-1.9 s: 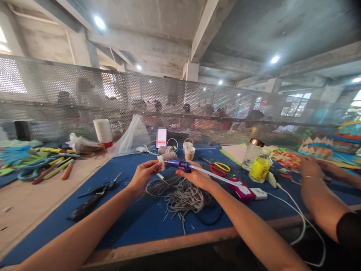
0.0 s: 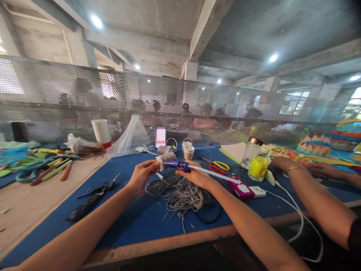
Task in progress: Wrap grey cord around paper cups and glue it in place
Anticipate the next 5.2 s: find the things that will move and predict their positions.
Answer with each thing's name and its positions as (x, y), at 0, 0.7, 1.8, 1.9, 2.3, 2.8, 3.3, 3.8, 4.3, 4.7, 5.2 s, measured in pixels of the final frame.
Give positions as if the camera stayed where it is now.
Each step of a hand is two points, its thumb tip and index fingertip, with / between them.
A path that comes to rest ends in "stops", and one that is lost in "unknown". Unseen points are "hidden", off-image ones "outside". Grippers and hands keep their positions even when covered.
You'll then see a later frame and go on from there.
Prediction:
blue hot glue gun: (178, 165) (179, 166) (180, 163) (181, 161) (195, 149) (212, 152) (211, 159) (215, 163) stops
cord-wrapped paper cup: (166, 160) (167, 161) (167, 163) (166, 163) (167, 162) (167, 160) (168, 162) (170, 164) (171, 168) (176, 172) (178, 174)
left hand: (160, 163)/(162, 163) (160, 163)/(161, 163) (160, 164)/(160, 163) (160, 164)/(160, 163) (159, 164)/(159, 163) (158, 163)/(158, 162) (159, 164)/(160, 163) (161, 165)/(162, 165) (166, 169)/(167, 169) (171, 175)/(172, 174) (172, 176)/(173, 176)
right hand: (177, 173)/(182, 172) (177, 173)/(183, 173) (178, 171)/(179, 170) (179, 169)/(179, 169) (192, 154)/(191, 159) (213, 160)/(216, 156) (212, 158)/(211, 154) (177, 172)/(178, 166) (177, 168)/(178, 166) (177, 166)/(178, 165) (178, 165)/(178, 164)

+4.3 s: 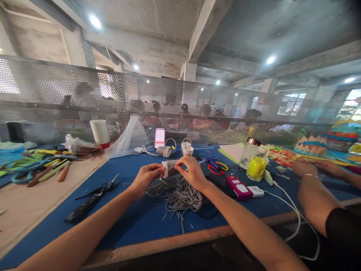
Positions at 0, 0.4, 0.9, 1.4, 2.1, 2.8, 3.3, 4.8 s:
cord-wrapped paper cup: (170, 168) (175, 173) (177, 175) (178, 175) (178, 177) (179, 180) (179, 180) (179, 171)
left hand: (165, 169)/(166, 170) (170, 175)/(171, 175) (171, 177)/(172, 177) (172, 177)/(172, 177) (173, 178)/(173, 178) (174, 180)/(174, 180) (173, 179)/(174, 180) (172, 177)/(173, 172)
right hand: (176, 168)/(177, 166) (176, 166)/(177, 165) (177, 165)/(178, 164) (177, 165)/(178, 164) (178, 165)/(178, 166) (177, 167)/(177, 168) (177, 167)/(178, 168) (184, 159)/(184, 160)

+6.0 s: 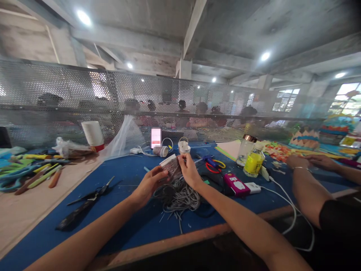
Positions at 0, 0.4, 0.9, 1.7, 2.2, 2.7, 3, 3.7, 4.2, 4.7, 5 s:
blue hot glue gun: (211, 162) (211, 162) (211, 162) (211, 162) (211, 162) (211, 162) (211, 162) (211, 162) (212, 160) (211, 161) (213, 150)
cord-wrapped paper cup: (171, 168) (164, 168) (160, 167) (165, 170) (163, 170) (162, 169) (161, 169) stops
left hand: (168, 172)/(170, 167) (167, 170)/(168, 162) (163, 168)/(164, 163) (163, 169)/(171, 166) (163, 168)/(169, 167) (160, 167)/(167, 166) stops
right hand: (180, 157)/(180, 159) (175, 162)/(174, 163) (175, 162)/(175, 164) (174, 163)/(174, 165) (172, 165)/(172, 167) (170, 170)/(170, 169) (169, 171)/(169, 171) (178, 161)/(177, 162) (209, 156)/(212, 154) (211, 161)/(212, 160) (213, 153)/(217, 151)

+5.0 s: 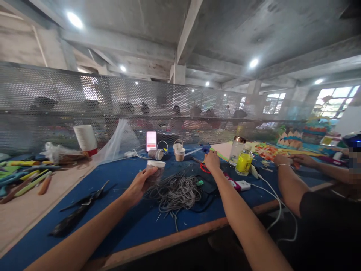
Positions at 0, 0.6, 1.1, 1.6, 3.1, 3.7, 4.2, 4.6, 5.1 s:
blue hot glue gun: (206, 151) (179, 154) (172, 162) stops
right hand: (207, 154)/(210, 152) (177, 159)/(175, 158) (169, 170)/(169, 169) (169, 172)/(171, 171) (170, 172)/(173, 171) (170, 172)/(173, 172) (170, 172)/(173, 171) (170, 172)/(175, 171) (171, 171)/(176, 170)

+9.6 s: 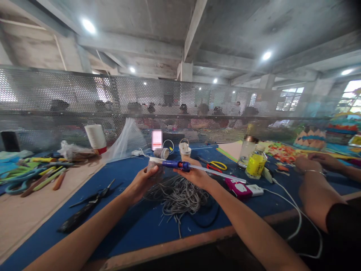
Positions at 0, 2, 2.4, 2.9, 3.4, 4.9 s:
blue hot glue gun: (177, 165) (179, 164) (186, 155) (204, 152) (208, 160) (211, 165)
right hand: (177, 170)/(183, 171) (177, 170)/(183, 170) (183, 160)/(184, 159) (206, 159)/(209, 154) (212, 165)/(215, 161) (173, 166)/(172, 169)

